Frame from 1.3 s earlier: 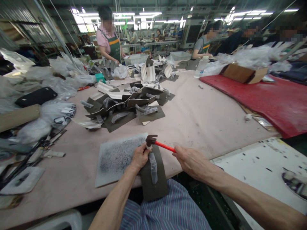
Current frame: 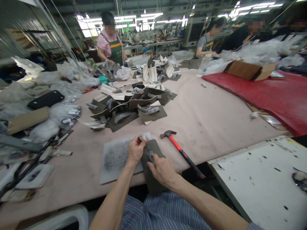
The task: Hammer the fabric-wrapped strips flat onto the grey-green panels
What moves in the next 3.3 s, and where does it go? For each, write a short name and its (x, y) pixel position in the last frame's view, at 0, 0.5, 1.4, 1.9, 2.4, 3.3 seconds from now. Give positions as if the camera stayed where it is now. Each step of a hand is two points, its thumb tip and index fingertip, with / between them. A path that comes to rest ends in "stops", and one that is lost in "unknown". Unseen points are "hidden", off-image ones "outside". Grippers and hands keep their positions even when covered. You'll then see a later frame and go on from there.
claw hammer with orange and black handle: (179, 149) (179, 149) (171, 136) (184, 123) (166, 146) (184, 168)
small metal punch wrapped in white tape: (142, 139) (145, 142) (148, 142) (148, 144) (149, 146) (128, 133)
grey-green panel with wrapped handle strip: (154, 167) (155, 167) (154, 168) (154, 168) (155, 170) (149, 161)
left hand: (147, 139)/(145, 138) (148, 144)/(147, 141) (150, 146)/(152, 146) (150, 147)/(151, 146) (150, 148)/(152, 147) (135, 135)/(132, 133)
right hand: (150, 162)/(153, 158) (164, 152)/(167, 148) (172, 143)/(174, 149) (177, 138)/(178, 142) (171, 150)/(174, 153) (156, 159)/(154, 159)

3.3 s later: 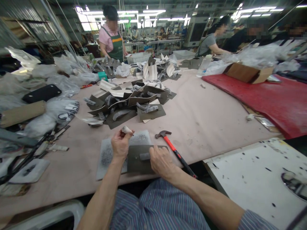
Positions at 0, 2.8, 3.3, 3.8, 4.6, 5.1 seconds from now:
small metal punch wrapped in white tape: (127, 130) (133, 142) stops
grey-green panel with wrapped handle strip: (146, 158) hidden hidden (157, 150) (149, 150) (151, 149)
left hand: (134, 133)/(130, 131) (137, 142)/(135, 141) (137, 142)/(136, 141) (137, 141)/(135, 140) (136, 141)/(134, 140) (135, 142)/(133, 140)

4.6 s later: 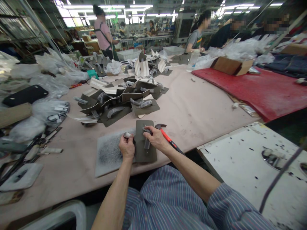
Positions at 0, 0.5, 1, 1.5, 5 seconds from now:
small metal punch wrapped in white tape: (128, 135) (127, 136) (140, 140) (142, 141) (140, 148)
grey-green panel with wrapped handle strip: (146, 141) (147, 141) (146, 138) (146, 139) (155, 176)
left hand: (132, 135)/(130, 134) (131, 136)/(129, 135) (144, 143)/(142, 140) (145, 141)/(143, 139) (145, 149)/(142, 146)
right hand: (145, 133)/(144, 129) (144, 132)/(143, 128) (143, 131)/(141, 125) (164, 137)/(164, 134) unknown

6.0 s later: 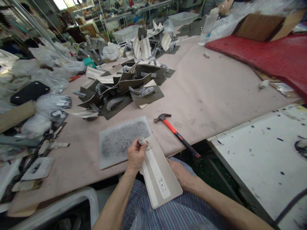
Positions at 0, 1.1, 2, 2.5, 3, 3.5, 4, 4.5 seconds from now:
claw hammer with orange and black handle: (175, 132) (169, 130) (168, 135) (172, 136) stops
small metal punch wrapped in white tape: (142, 142) (143, 144) (144, 146) (143, 144) (139, 141) (137, 141) (136, 142) hidden
grey-green panel with wrapped handle strip: (158, 171) (157, 172) (157, 173) (157, 171) (157, 172) (156, 173) (141, 186) (139, 159)
left hand: (147, 144)/(144, 140) (145, 147)/(147, 146) (145, 148)/(147, 146) (147, 145)/(145, 143) (143, 142)/(141, 140) (142, 142)/(140, 139) (139, 142)/(138, 139) unknown
right hand: (163, 171)/(158, 169) (168, 134)/(171, 140) (170, 140)/(173, 144) (157, 155)/(157, 146) (158, 155)/(156, 149) (159, 149)/(156, 151) (145, 164)/(147, 171) (140, 152)/(144, 152)

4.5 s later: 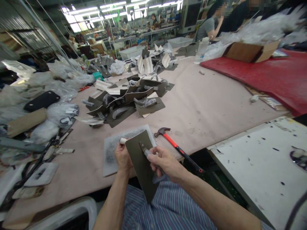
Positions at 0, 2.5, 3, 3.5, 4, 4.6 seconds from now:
small metal punch wrapped in white tape: hidden hidden hidden (128, 142) (136, 138) (141, 136)
grey-green panel with wrapped handle strip: (150, 106) hidden hidden (149, 148) (152, 160) (154, 161)

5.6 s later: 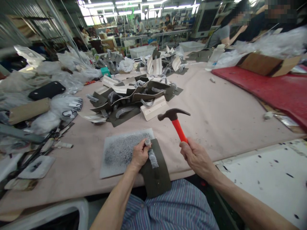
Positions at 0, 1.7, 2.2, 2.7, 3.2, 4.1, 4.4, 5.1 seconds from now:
claw hammer with orange and black handle: (181, 134) (178, 149) stops
small metal punch wrapped in white tape: (147, 142) (143, 141) (140, 141) (140, 141) (139, 140) (137, 140) (132, 140) (149, 140)
grey-green panel with wrapped handle strip: (155, 168) (154, 166) (176, 160) (176, 166) (167, 151) (165, 154) (159, 173) (159, 169)
left hand: (149, 146)/(151, 144) (147, 142)/(144, 140) (143, 141)/(141, 139) (144, 141)/(142, 140) (144, 141)/(142, 140) (141, 141)/(140, 139) (136, 140)/(134, 139) (153, 142)/(151, 138)
right hand: (180, 145)/(182, 152) (150, 167)/(150, 158) (174, 147)/(168, 147) (169, 148)/(164, 146) (173, 143)/(170, 137) (167, 143)/(171, 144) (157, 161)/(160, 153) (151, 165)/(154, 158)

